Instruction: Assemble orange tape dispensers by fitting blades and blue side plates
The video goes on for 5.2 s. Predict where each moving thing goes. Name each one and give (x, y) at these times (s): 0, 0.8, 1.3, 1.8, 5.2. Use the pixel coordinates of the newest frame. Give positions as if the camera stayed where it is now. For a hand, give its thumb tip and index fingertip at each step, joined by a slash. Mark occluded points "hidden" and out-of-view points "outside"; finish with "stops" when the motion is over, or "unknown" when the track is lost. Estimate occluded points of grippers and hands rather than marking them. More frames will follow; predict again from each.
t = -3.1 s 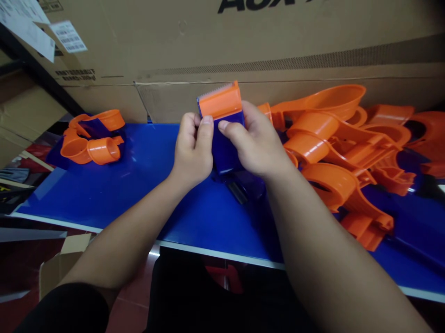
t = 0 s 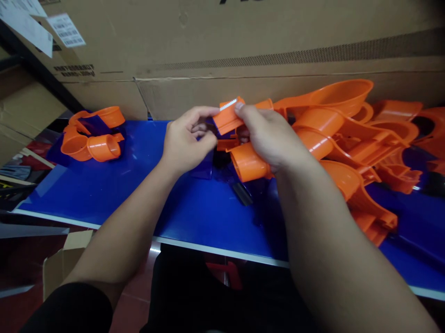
orange tape dispenser body: (242, 141) (242, 139) (240, 139) (239, 142) (310, 102)
serrated metal blade: (228, 104) (226, 103) (225, 105) (222, 108) (214, 131)
left hand: (214, 133)/(218, 114) (223, 129)/(215, 115) (218, 130)/(215, 115) (207, 133)/(212, 107) (203, 135)/(208, 133)
right hand: (235, 102)/(235, 128) (231, 102)/(236, 131) (229, 106)/(238, 131) (230, 107)/(238, 131) (373, 58)/(357, 66)

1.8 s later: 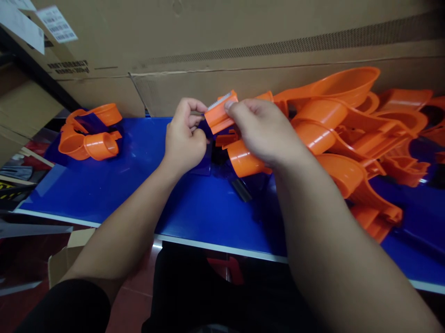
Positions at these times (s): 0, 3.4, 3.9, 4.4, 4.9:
orange tape dispenser body: (236, 135) (311, 91) (285, 104) (307, 93) (307, 93)
serrated metal blade: (219, 101) (212, 126) hidden hidden hidden
orange tape dispenser body: (90, 144) (90, 144) (90, 144) (82, 140) (174, 103)
left hand: (205, 128)/(209, 100) (202, 130)/(206, 128) (197, 112)/(197, 114) (113, 143)/(94, 136) (139, 103)/(145, 103)
right hand: (228, 99)/(237, 125) (381, 40)/(363, 50) (345, 81)/(364, 54) (287, 91)/(312, 51) (246, 86)/(247, 72)

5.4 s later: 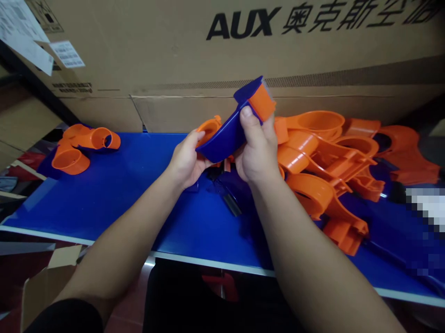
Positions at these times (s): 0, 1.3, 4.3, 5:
orange tape dispenser body: (236, 120) (236, 142) (243, 134) (260, 138)
blue side plate: (222, 139) (231, 166) (236, 172) (218, 179)
small blue end cap: (248, 90) (218, 145) (247, 108) (271, 109)
serrated metal blade: (268, 92) (237, 132) hidden hidden
left hand: (204, 130)/(215, 129) (238, 147)/(218, 135) (248, 175)/(244, 166) (217, 181)/(216, 174)
right hand: (242, 112)/(244, 96) (232, 129)/(240, 143) (269, 105)/(253, 111) (297, 106)/(281, 115)

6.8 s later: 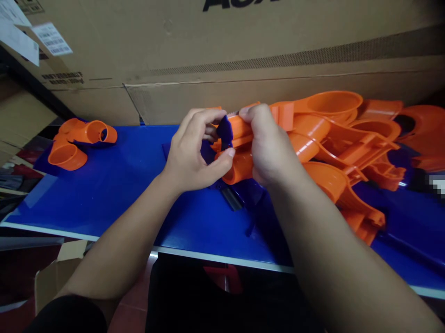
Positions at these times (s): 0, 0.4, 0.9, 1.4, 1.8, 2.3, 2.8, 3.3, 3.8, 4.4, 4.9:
orange tape dispenser body: (241, 146) (237, 145) (232, 146) (233, 144) (232, 144) (230, 140) (235, 140) (240, 142) (234, 146) (232, 137) (248, 130)
small blue end cap: (225, 132) (222, 131) (220, 137) (220, 133) (221, 133) (215, 132) (207, 134) hidden hidden hidden hidden
serrated metal blade: (234, 115) (229, 117) (233, 117) (237, 117) (240, 117) (224, 121) (229, 116) (231, 114) (218, 122) (215, 135) (218, 138)
left hand: (230, 149)/(226, 110) (224, 150)/(227, 107) (217, 153)/(231, 112) (222, 146)/(233, 111) (220, 148)/(231, 112) (210, 144)/(227, 113) (195, 142)/(211, 130) (200, 151)/(212, 145) (218, 122)/(225, 122) (211, 134)/(208, 141) (201, 138)/(201, 142)
right hand: (242, 107)/(233, 122) (241, 106)/(236, 130) (235, 113)/(240, 132) (237, 110)/(237, 128) (237, 113)/(240, 130) (239, 111)/(240, 128) (244, 107)/(234, 127) (247, 104)/(232, 116) (236, 110)/(231, 130) (226, 116)/(239, 136) (265, 82)/(278, 126)

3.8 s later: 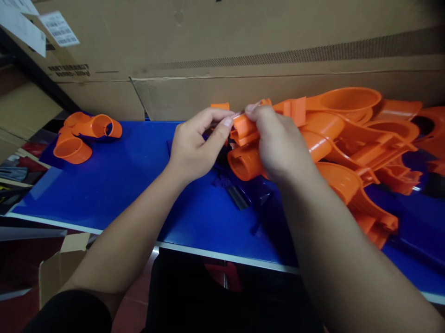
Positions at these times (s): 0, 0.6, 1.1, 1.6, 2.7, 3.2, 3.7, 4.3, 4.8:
orange tape dispenser body: (246, 143) (245, 134) (266, 127) (286, 123) (244, 145) stops
serrated metal blade: (236, 116) (232, 129) (230, 133) (223, 148) hidden hidden hidden hidden (217, 149)
left hand: (230, 118)/(235, 118) (221, 131)/(217, 138) (210, 134)/(210, 138) (214, 147)/(209, 151) (243, 162)/(243, 123) (251, 175)/(248, 132) (250, 166)/(243, 139) (224, 133)/(214, 114) (124, 127)/(103, 128)
right hand: (248, 106)/(241, 127) (238, 111)/(249, 134) (284, 76)/(293, 123) (313, 78)/(298, 96) (248, 139)/(242, 133) (256, 128)/(249, 122) (235, 135)/(230, 132) (229, 146)/(224, 132) (236, 139)/(230, 129)

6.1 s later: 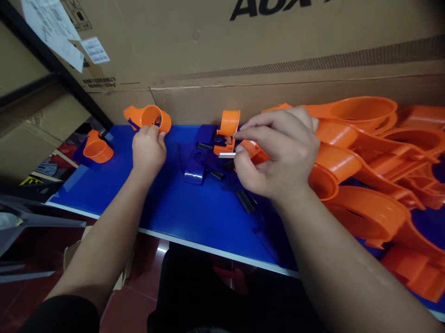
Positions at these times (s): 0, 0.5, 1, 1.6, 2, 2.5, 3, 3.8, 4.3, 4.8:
orange tape dispenser with blue plate: (147, 117) (159, 127) (162, 130) (161, 130) (165, 123) (160, 130) (158, 154) (146, 164) (142, 160) (142, 155)
left hand: (161, 133)/(160, 135) (176, 144)/(174, 146) (182, 149)/(177, 147) (179, 149)/(172, 149) (177, 140)/(171, 145) (163, 145)/(160, 148) (156, 183)/(153, 181) (145, 198)/(135, 184) (144, 182)/(135, 175) (138, 186)/(132, 182)
right hand: (241, 146)/(235, 140) (238, 147)/(233, 144) (239, 147)/(234, 144) (238, 147)/(233, 143) (236, 146)/(232, 143) (237, 147)/(232, 144) (231, 151)/(226, 149) (228, 153)/(224, 149) stops

